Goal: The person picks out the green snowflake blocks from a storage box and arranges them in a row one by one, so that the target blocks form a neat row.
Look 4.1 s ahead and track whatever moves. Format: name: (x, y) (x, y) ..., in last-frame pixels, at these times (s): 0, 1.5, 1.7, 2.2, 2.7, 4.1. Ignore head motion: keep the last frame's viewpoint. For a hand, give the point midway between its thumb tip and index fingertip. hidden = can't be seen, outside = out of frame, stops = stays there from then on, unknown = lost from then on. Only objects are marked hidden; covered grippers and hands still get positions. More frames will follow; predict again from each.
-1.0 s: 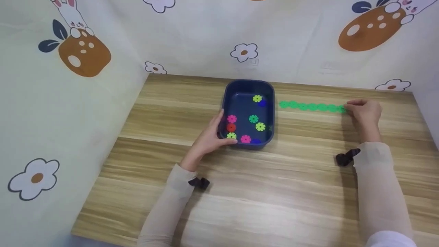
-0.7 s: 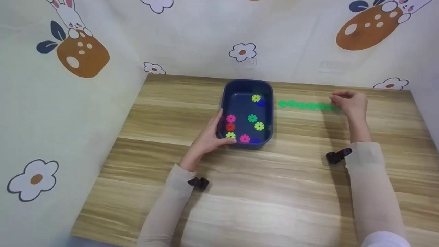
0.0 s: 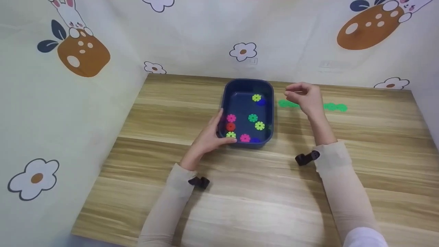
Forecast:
green snowflake block: (253, 118) (242, 123) (241, 124) (237, 123) (238, 115) (353, 103)
right hand: (283, 93) (240, 124) (240, 124) (235, 120) (237, 113) (351, 102)

